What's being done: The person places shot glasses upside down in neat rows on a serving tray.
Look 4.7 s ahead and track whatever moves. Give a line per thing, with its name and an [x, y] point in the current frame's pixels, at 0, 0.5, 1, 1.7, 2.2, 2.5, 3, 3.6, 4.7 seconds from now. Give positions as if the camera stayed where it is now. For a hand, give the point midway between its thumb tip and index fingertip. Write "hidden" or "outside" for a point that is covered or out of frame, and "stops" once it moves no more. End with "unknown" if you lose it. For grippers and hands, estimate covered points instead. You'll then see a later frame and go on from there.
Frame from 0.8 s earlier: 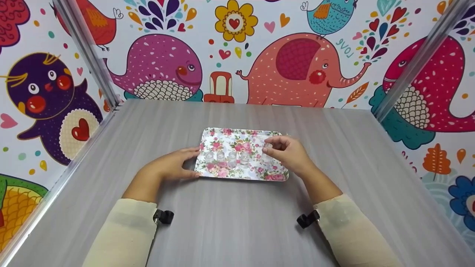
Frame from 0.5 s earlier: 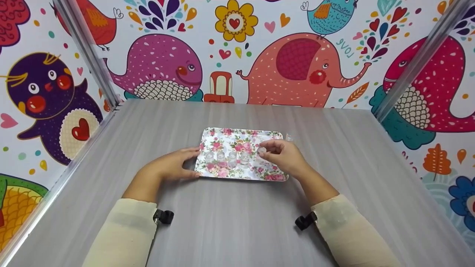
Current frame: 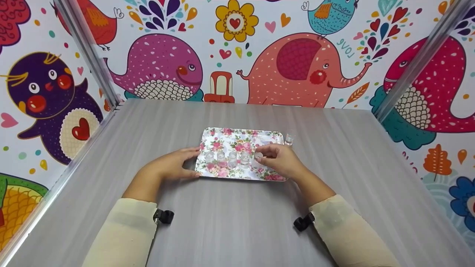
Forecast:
clear shot glass: [289, 139] [289, 139] [289, 139] [289, 139] [289, 139] [289, 139] [290, 139] [290, 139] [277, 130]
right hand: [255, 159] [257, 157] [270, 139] [281, 127] [293, 128] [291, 134] [287, 143] [288, 143] [272, 139]

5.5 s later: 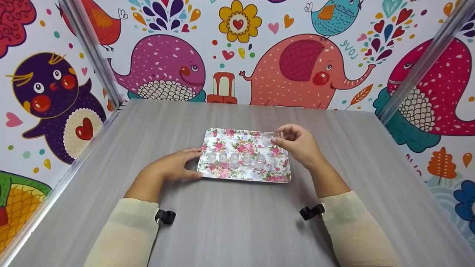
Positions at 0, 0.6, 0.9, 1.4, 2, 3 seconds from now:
clear shot glass: [278, 136] [278, 138] [280, 144] [275, 157] stops
right hand: [273, 140] [274, 141] [275, 146] [271, 159] [271, 163] [273, 155]

